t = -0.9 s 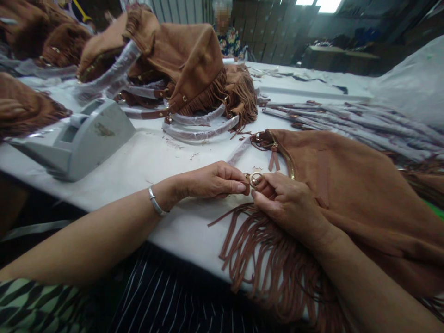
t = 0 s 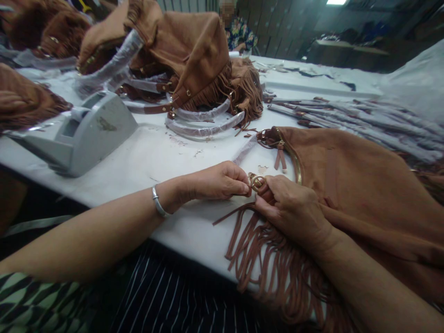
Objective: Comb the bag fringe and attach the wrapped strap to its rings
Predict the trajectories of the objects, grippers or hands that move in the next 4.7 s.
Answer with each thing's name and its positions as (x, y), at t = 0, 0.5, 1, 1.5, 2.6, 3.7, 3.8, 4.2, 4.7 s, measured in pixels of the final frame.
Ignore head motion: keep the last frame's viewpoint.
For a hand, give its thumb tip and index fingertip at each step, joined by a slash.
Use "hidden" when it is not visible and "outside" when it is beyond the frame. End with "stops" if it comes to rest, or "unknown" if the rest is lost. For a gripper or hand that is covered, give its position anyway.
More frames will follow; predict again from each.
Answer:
plastic-wrapped bag strap: (243, 153) (244, 152) (245, 154) (248, 155) (247, 154) (248, 154) (246, 153) (237, 152) (232, 157)
brown suede fringed bag: (357, 205) (360, 206) (363, 207) (371, 212) (369, 212) (368, 211) (368, 213) (371, 214) (374, 216)
left hand: (250, 192)/(248, 196) (249, 192)/(247, 197) (249, 191)/(247, 197) (255, 188)/(250, 193) (249, 196)/(243, 197) (250, 192)/(244, 196) (252, 191)/(245, 195) (241, 203)/(239, 199) (225, 210)/(226, 207)

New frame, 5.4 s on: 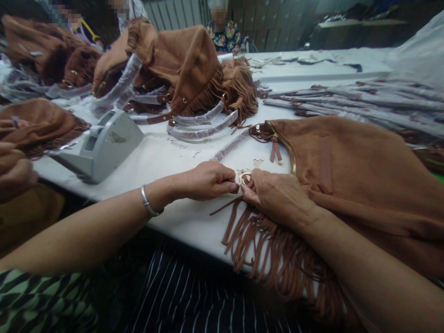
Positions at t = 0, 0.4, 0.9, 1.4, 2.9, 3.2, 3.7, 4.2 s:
plastic-wrapped bag strap: (223, 153) (224, 152) (224, 149) (229, 150) (238, 138) (241, 134) (232, 143) (242, 134)
brown suede fringed bag: (354, 192) (353, 193) (352, 192) (356, 196) (373, 203) (373, 199) (347, 164) (379, 187)
left hand: (235, 187)/(224, 191) (235, 186)/(227, 191) (239, 185)/(232, 190) (242, 184)/(235, 189) (247, 180)/(236, 183) (248, 178)/(239, 179) (249, 175)/(241, 179) (251, 184)/(243, 183)
right hand: (246, 185)/(257, 184) (244, 186)/(256, 185) (246, 188)/(255, 186) (247, 188)/(257, 186) (246, 191)/(254, 187) (246, 193)/(256, 186) (257, 183)/(260, 184) (253, 197)/(258, 193)

